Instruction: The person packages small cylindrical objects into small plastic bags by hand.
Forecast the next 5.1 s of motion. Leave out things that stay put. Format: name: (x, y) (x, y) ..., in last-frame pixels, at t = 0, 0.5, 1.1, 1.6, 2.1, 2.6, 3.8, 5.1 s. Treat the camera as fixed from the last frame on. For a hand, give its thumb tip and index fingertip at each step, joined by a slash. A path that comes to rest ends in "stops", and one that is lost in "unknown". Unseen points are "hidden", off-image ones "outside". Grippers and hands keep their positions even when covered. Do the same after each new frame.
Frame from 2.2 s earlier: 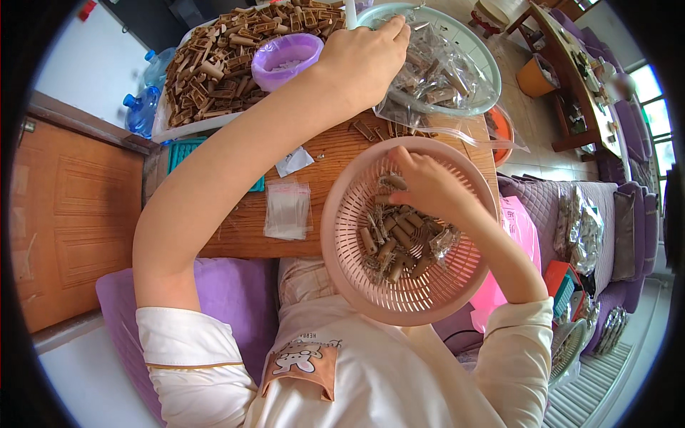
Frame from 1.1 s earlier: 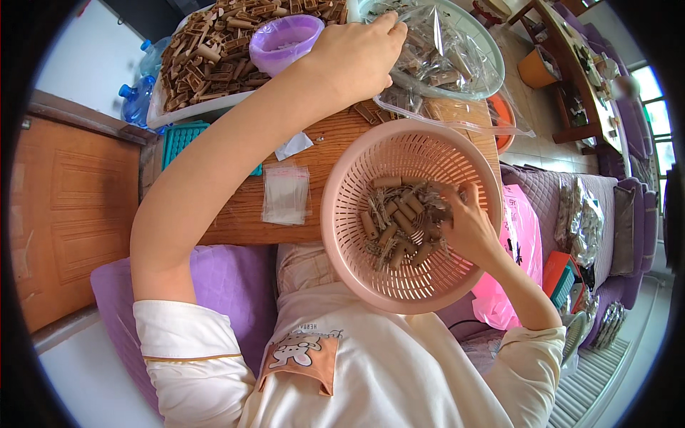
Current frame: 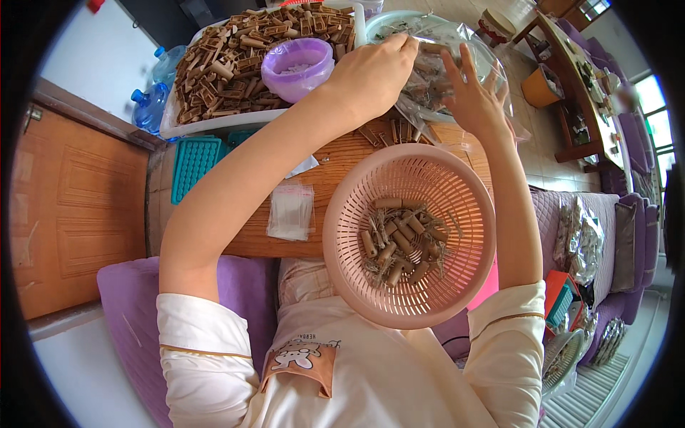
large clear zip bag: (449, 77) (436, 90) stops
brown cylinder with tassel: (387, 203) (387, 203) (386, 202) (417, 207) (408, 224) (389, 242) hidden (399, 218)
small clear plastic bag: hidden hidden hidden hidden hidden (287, 213) (292, 212) (310, 227)
left hand: (386, 71)/(409, 41) (384, 74)/(420, 30) (373, 172)/(378, 138) (408, 252)/(395, 213) (387, 256)/(382, 248) (383, 253)/(369, 240) (282, 209)/(272, 210) (312, 238)/(304, 224)
right hand: (458, 91)/(446, 54) (475, 109)/(447, 86) (390, 210)/(392, 203) (421, 209)/(411, 189) (421, 230)/(416, 213) (396, 252)/(389, 230) unknown

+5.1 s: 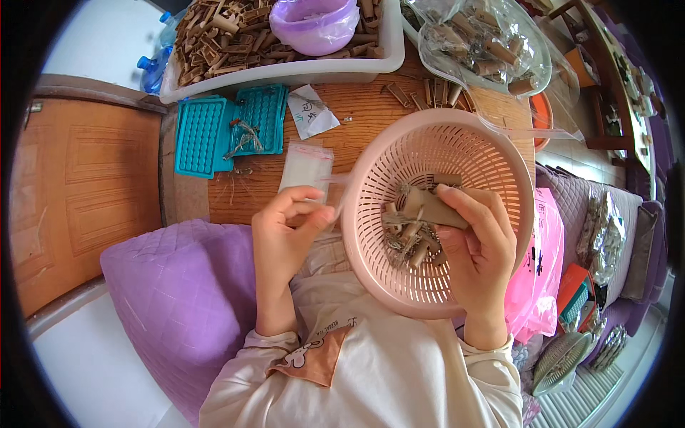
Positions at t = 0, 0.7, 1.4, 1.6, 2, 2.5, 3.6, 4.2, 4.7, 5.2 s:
brown cylinder with tassel: (437, 209) (430, 208) (407, 231) (394, 247) (401, 264) (417, 262) (445, 272) (491, 48) hidden hidden
small clear plastic bag: (325, 199) (387, 230) (395, 235) (391, 250) (401, 258) (415, 259) (449, 269) (493, 48) hidden hidden
left hand: (328, 212)/(318, 195) (371, 232)/(371, 202) (402, 263)/(389, 200) (399, 264)/(392, 202) (404, 252)/(387, 182) (413, 235)/(423, 221) (424, 236)/(428, 228) (306, 166)/(290, 154) (292, 169)/(280, 172) (285, 174)/(284, 169)
right hand: (441, 228)/(442, 193) (439, 226)/(448, 198) (424, 231)/(425, 214) (412, 251)/(411, 232) (402, 283)/(403, 237) (419, 237)/(417, 208) (483, 243)/(447, 234) (556, 92)/(533, 73) (455, 186)/(453, 173) (463, 195)/(454, 181)

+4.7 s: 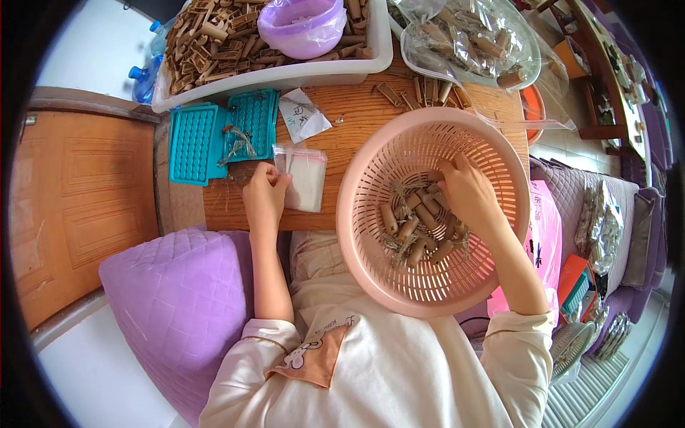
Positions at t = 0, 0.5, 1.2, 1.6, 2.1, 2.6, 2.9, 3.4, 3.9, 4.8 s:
brown cylinder with tassel: (438, 175) (442, 184) (451, 204) (448, 214) (427, 217) (480, 206) (473, 212) (442, 220) (440, 239) (423, 223)
small clear plastic bag: (298, 173) (295, 175) (438, 241) (438, 257) (427, 241) (406, 219) (411, 223) (412, 227) (409, 249) (417, 231)
left hand: (287, 174)/(275, 176) (280, 179)/(278, 173) (421, 254)/(420, 221) (420, 259)/(421, 242) (414, 239)/(401, 230) (388, 215)/(387, 205) (404, 236)/(395, 207) (408, 247)/(409, 212) (424, 268)/(426, 222) (428, 250)/(419, 194)
right hand: (450, 183)/(447, 170) (458, 191)/(448, 178) (450, 227)/(460, 214) (430, 240)/(457, 214) (427, 237)/(420, 206) (485, 224)/(488, 192) (478, 230)/(489, 210) (463, 233)/(455, 207) (455, 241)/(450, 221) (437, 227)/(439, 211)

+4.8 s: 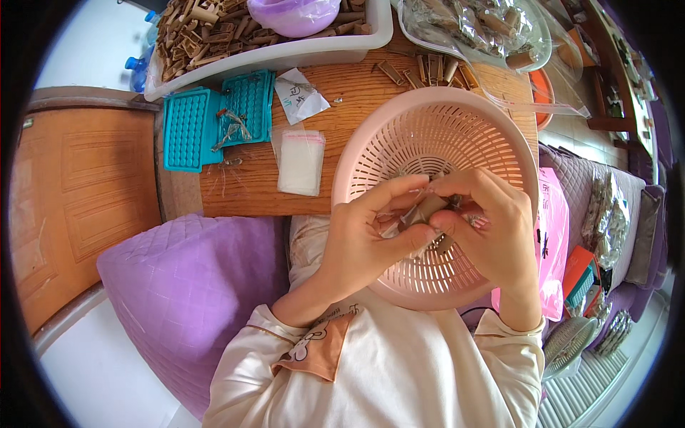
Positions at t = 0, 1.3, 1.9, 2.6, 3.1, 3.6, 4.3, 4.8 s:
brown cylinder with tassel: (425, 210) (419, 225) (401, 225) (404, 232) (422, 261) (461, 263) hidden hidden
small clear plastic bag: (417, 218) (421, 212) (394, 222) (395, 225) (422, 254) (461, 263) hidden hidden
small clear plastic bag: hidden hidden hidden hidden hidden (298, 163) (298, 163) (282, 158)
left hand: (431, 238)/(421, 177) (410, 207)/(400, 170) (339, 141)/(345, 141) (335, 155)/(334, 150) (415, 226)/(404, 218) (409, 231)/(416, 225) (284, 157)/(267, 158) (271, 162)/(267, 163)
right hand: (441, 214)/(443, 196) (436, 204)/(423, 190) (425, 225)/(415, 213) (421, 237)/(410, 221) (454, 231)/(425, 213) (486, 220)/(486, 240) (514, 125)/(500, 112) (403, 204)/(420, 201)

